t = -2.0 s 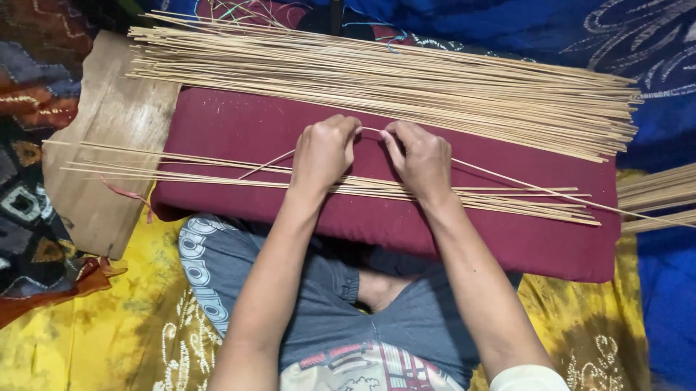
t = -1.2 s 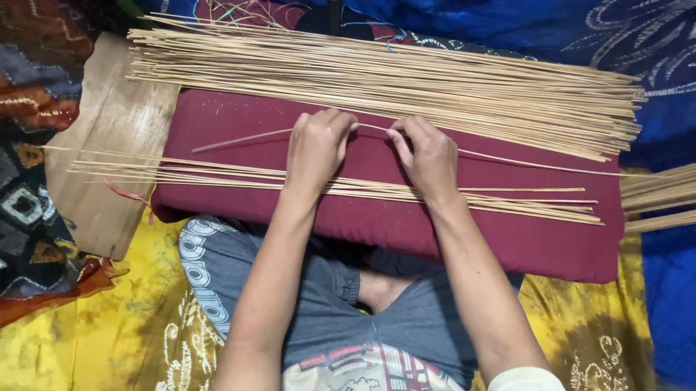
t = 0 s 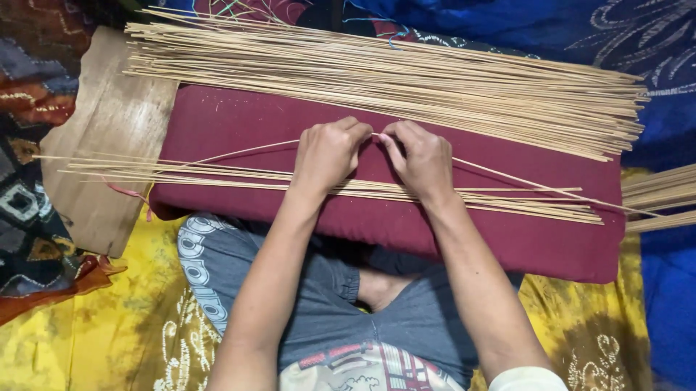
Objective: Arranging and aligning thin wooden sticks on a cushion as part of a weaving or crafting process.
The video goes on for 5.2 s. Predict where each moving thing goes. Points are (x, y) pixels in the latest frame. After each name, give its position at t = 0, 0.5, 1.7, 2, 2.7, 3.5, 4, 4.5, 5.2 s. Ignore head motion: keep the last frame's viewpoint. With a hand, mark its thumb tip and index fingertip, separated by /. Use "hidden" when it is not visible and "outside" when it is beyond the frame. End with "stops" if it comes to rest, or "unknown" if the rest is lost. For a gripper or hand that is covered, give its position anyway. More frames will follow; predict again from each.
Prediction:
thin wooden stick: (398, 137) (392, 133) (357, 132) (351, 126) (332, 128) (293, 132) (280, 141) (252, 151) (228, 156)
left hand: (361, 136)/(365, 141) (357, 133)/(362, 137) (361, 134)/(360, 138) (357, 129)/(359, 135) (357, 125)/(357, 129) (366, 139)/(367, 137) (350, 129)/(353, 130) stops
right hand: (383, 139)/(384, 137) (389, 135)/(390, 134) (389, 136)/(389, 135) (394, 133)/(397, 134) (396, 133)/(398, 135) (384, 141)/(387, 142) (398, 129)/(400, 133) (395, 132)/(395, 132) (393, 134)/(393, 132)

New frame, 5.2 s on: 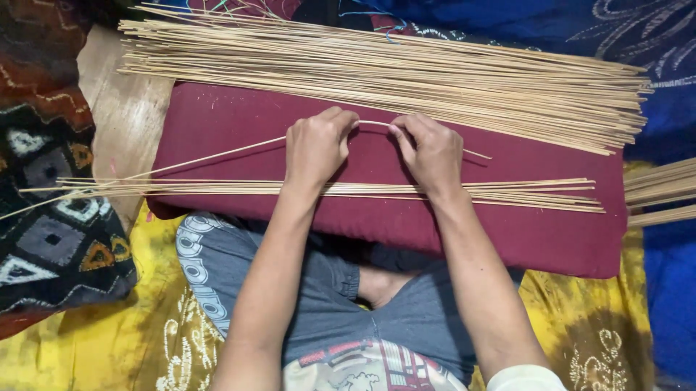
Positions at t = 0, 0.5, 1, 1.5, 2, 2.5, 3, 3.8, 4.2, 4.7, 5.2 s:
thin wooden stick: (226, 153) (208, 147) (198, 138) (183, 122) (178, 155) (173, 123) (272, 129) hidden hidden hidden hidden
left hand: (348, 127)/(353, 129) (359, 133)/(362, 135) (369, 139)/(370, 141) (361, 133)/(363, 132) (351, 124)/(358, 127) (367, 133)/(369, 137) (380, 137)/(378, 136) (317, 189)/(318, 181) (314, 184)/(311, 176) (347, 188)/(347, 181) (355, 190)/(354, 184)
right hand: (392, 130)/(392, 129) (390, 134)/(391, 130) (384, 139)/(386, 137) (392, 135)/(395, 135) (397, 126)/(398, 130) (387, 130)/(382, 133) (421, 146)/(424, 136) (480, 199)/(479, 191) (536, 191)/(541, 182) (576, 199)/(582, 208) (588, 204)/(594, 204)

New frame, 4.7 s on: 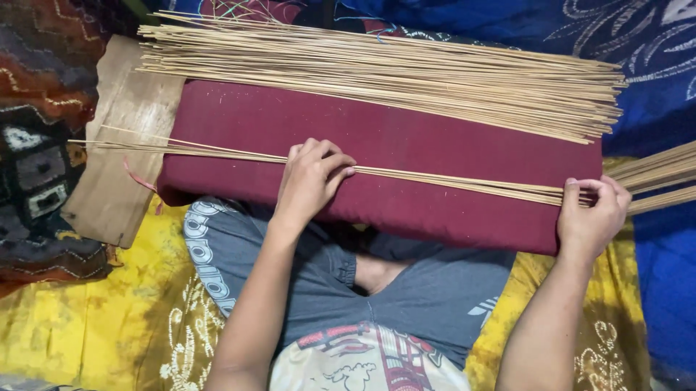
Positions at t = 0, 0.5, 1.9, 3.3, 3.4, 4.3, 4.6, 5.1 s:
thin wooden stick: hidden hidden hidden (218, 107) (219, 104) (222, 126) (225, 113) (227, 109)
left hand: (352, 170)/(352, 164) (360, 172)/(359, 166) (386, 97)/(385, 87) (395, 125)/(396, 124) (391, 121)/(390, 122) (395, 127)/(395, 133) (390, 121)/(391, 126) (392, 125)/(393, 127)
right hand: (572, 184)/(578, 191) (584, 187)/(589, 187) (454, 101)/(456, 96) (421, 130)/(421, 130) (428, 127)/(426, 125) (415, 134)/(413, 131) (431, 124)/(428, 123) (419, 129)/(411, 128)

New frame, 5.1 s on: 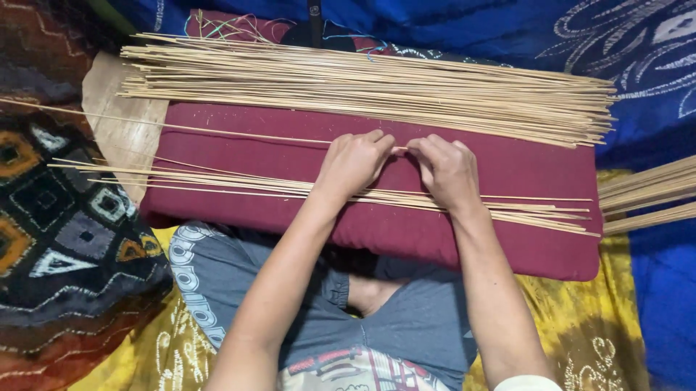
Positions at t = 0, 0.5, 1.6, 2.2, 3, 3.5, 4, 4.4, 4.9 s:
thin wooden stick: (217, 133) (236, 154) (271, 139) (292, 137) (322, 147) (334, 138) (351, 139) (363, 144) (390, 143)
left hand: (388, 148)/(388, 149) (373, 147)/(382, 146) (377, 143)/(384, 144) (375, 142)/(382, 144) (371, 148)/(379, 148) (378, 146)/(375, 149) (382, 146)/(389, 148) (374, 146)/(385, 149) (372, 143)/(385, 143)

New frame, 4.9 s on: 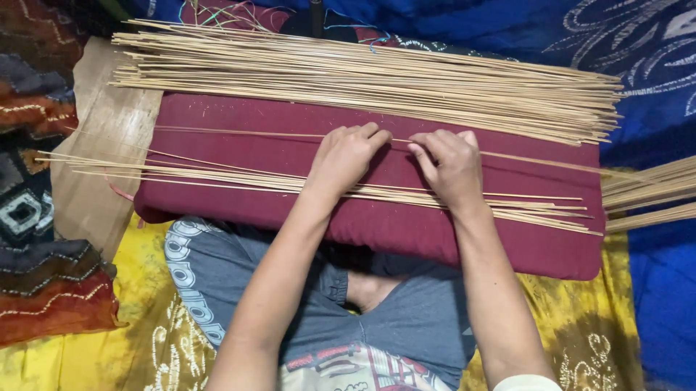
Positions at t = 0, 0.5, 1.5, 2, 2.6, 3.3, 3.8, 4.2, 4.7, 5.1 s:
thin wooden stick: (391, 139) (420, 135) (471, 170) (505, 180) (537, 191) (563, 201) (572, 162) (570, 214) (561, 184) (548, 187)
left hand: (373, 139)/(386, 139) (362, 133)/(375, 131) (375, 139)/(386, 142) (377, 142)/(389, 145) (378, 143)/(393, 144) (376, 140)/(390, 143) (363, 137)/(378, 137) (351, 129)/(374, 127) (369, 135)/(385, 135) (367, 134)/(379, 135)
right hand: (410, 148)/(409, 142) (426, 139)/(421, 136) (405, 152)/(402, 148) (405, 154)/(400, 148) (406, 154)/(402, 149) (404, 154)/(401, 150) (419, 140)/(416, 138) (407, 148)/(405, 141) (412, 145)/(406, 143) (417, 141)/(417, 141)

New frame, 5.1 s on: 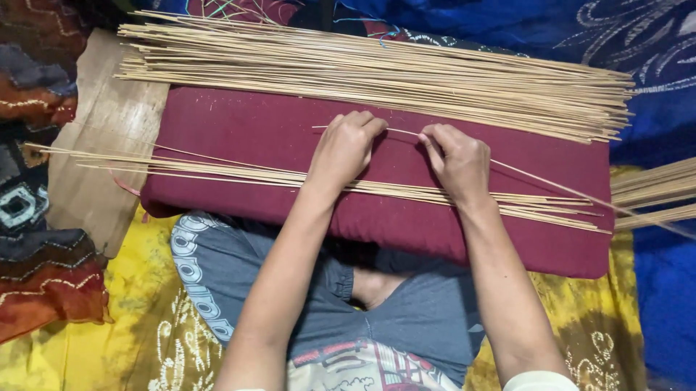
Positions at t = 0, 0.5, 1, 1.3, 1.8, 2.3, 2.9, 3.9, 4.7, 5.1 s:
thin wooden stick: (555, 186) (537, 181) (514, 169) (509, 163) (487, 159) (461, 146) (430, 143) (377, 128) (347, 132) (328, 142)
left hand: (372, 131)/(384, 131) (379, 131)/(385, 134) (375, 133)/(381, 137) (390, 139)/(391, 142) (386, 136)/(382, 140) (379, 131)/(376, 133) (378, 134)/(376, 137) (371, 132)/(372, 136) (382, 138)/(376, 141) (378, 138)/(377, 143)
right hand: (422, 138)/(422, 137) (418, 135)/(425, 137) (416, 137)/(420, 139) (404, 143)/(410, 144) (412, 141)/(417, 144) (420, 137)/(421, 137) (413, 141)/(417, 142) (418, 136)/(421, 136) (415, 143)/(417, 145) (419, 140)/(422, 142)

